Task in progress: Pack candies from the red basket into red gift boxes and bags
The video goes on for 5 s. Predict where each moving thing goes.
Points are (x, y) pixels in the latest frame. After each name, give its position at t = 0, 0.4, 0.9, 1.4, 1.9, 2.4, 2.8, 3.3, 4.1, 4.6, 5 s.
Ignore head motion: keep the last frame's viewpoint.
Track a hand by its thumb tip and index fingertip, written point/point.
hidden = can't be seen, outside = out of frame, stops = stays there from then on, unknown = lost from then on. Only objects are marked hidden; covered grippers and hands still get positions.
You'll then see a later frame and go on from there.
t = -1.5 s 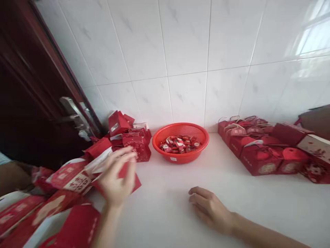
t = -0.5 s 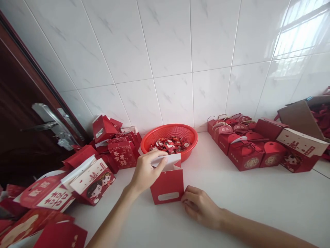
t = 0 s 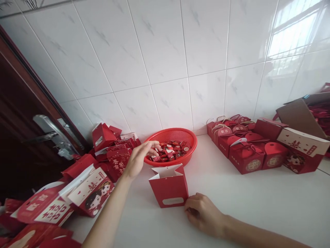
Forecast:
left hand: (153, 143)/(160, 145) (171, 151)/(168, 154) (173, 152)/(170, 156) (166, 140)/(168, 145) (162, 148)/(165, 147) (168, 153)/(167, 149) (164, 148)/(167, 144) (163, 147)/(166, 142) (166, 143)/(165, 138) (164, 155)/(167, 153) (164, 149)/(166, 144)
right hand: (190, 214)/(186, 219) (189, 216)/(186, 221) (191, 214)/(188, 219) (178, 147)/(178, 144) (175, 134)/(178, 137) (177, 135)/(177, 136) (177, 135)/(179, 136) (177, 135)/(178, 135) (169, 143)/(172, 142) (175, 138)/(178, 139) (175, 137)/(178, 139)

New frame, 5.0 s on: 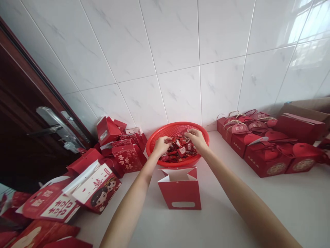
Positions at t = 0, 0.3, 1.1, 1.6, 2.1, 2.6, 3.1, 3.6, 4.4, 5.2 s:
left hand: (171, 145)/(173, 140) (173, 141)/(173, 136) (171, 151)/(172, 148) (172, 137)/(172, 132) (171, 137)/(174, 134) (183, 153)/(189, 150) (184, 142)/(181, 148) (179, 136)/(175, 143) (163, 156)/(170, 152) (169, 159)/(175, 155)

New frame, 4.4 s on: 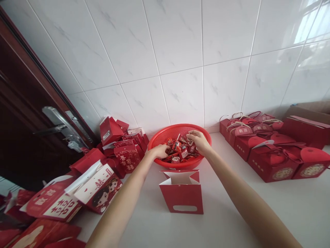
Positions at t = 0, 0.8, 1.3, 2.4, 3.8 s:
left hand: (165, 157)/(172, 154) (171, 160)/(176, 157) (173, 152)/(175, 148) (172, 139)/(172, 137) (169, 143)/(172, 145)

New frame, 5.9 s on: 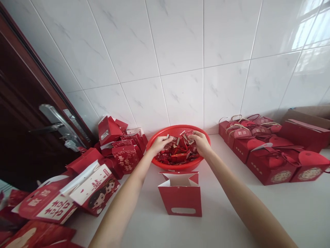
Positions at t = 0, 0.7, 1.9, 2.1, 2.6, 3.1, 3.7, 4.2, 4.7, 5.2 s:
left hand: (175, 138)/(174, 142) (170, 136)/(171, 137) (171, 146)/(170, 144) (170, 142)/(170, 134) (166, 142)/(170, 137) (164, 152)/(168, 150) (166, 157)/(164, 155) (164, 154)/(168, 153) (172, 136)/(170, 133) (174, 139)/(178, 142)
right hand: (186, 136)/(190, 136) (185, 136)/(190, 137) (186, 136)/(190, 136) (186, 136)/(191, 136) (185, 136)/(191, 137) (186, 136)/(192, 138) (185, 137)/(192, 139) (185, 137)/(191, 138) (184, 135)/(189, 135) (184, 132)/(187, 130)

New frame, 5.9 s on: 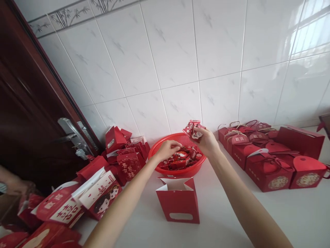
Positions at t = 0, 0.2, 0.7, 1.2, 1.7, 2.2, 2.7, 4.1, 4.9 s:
handful of red wrapped candies: (193, 131) (192, 132) (190, 136) (191, 142) (190, 142) (190, 143) (183, 142) (179, 161) (179, 173)
left hand: (178, 148)/(182, 148) (188, 162)/(191, 159) (169, 154)/(171, 154) (188, 154)/(188, 156) (178, 143)/(175, 146) (178, 142)/(176, 142) (175, 141)/(174, 140) (175, 189)/(179, 168) (175, 187)/(181, 171)
right hand: (192, 128)/(196, 128) (191, 129)/(195, 128) (189, 134)/(193, 133) (190, 139)/(194, 138) (190, 139)/(193, 138) (187, 141)/(190, 138) (179, 139)/(181, 136) (180, 167)/(173, 162) (184, 180)/(171, 179)

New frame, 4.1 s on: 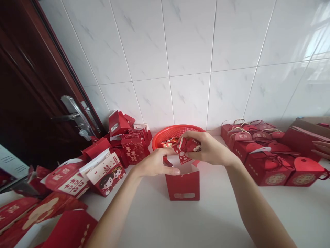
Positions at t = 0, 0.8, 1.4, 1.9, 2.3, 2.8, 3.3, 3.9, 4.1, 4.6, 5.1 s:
red paper gift bag with oval window: (183, 182) (183, 181) (183, 180) (182, 180) (184, 178) (182, 177) (181, 175) (182, 175) stops
handful of red wrapped candies: (188, 148) (185, 160) (188, 145) (185, 155) (185, 153) (188, 151) (188, 147) (185, 149) (184, 151) hidden hidden
left hand: (180, 174)/(184, 156) (181, 172)/(186, 159) (181, 171)/(184, 154) (180, 166)/(185, 155) (180, 157)/(183, 156) (178, 157)/(182, 147) (179, 163)/(182, 150) (179, 161)/(181, 150) (179, 162)/(181, 151) (177, 169)/(181, 158) (176, 168)/(181, 151)
right hand: (188, 154)/(181, 148) (189, 167)/(176, 165) (182, 156)/(179, 146) (193, 157)/(175, 157) (192, 154)/(175, 156) (193, 148)/(187, 154) (184, 151)/(182, 150) (176, 138)/(185, 144) (173, 142)/(183, 146) (173, 161)/(175, 164) (170, 167)/(182, 176)

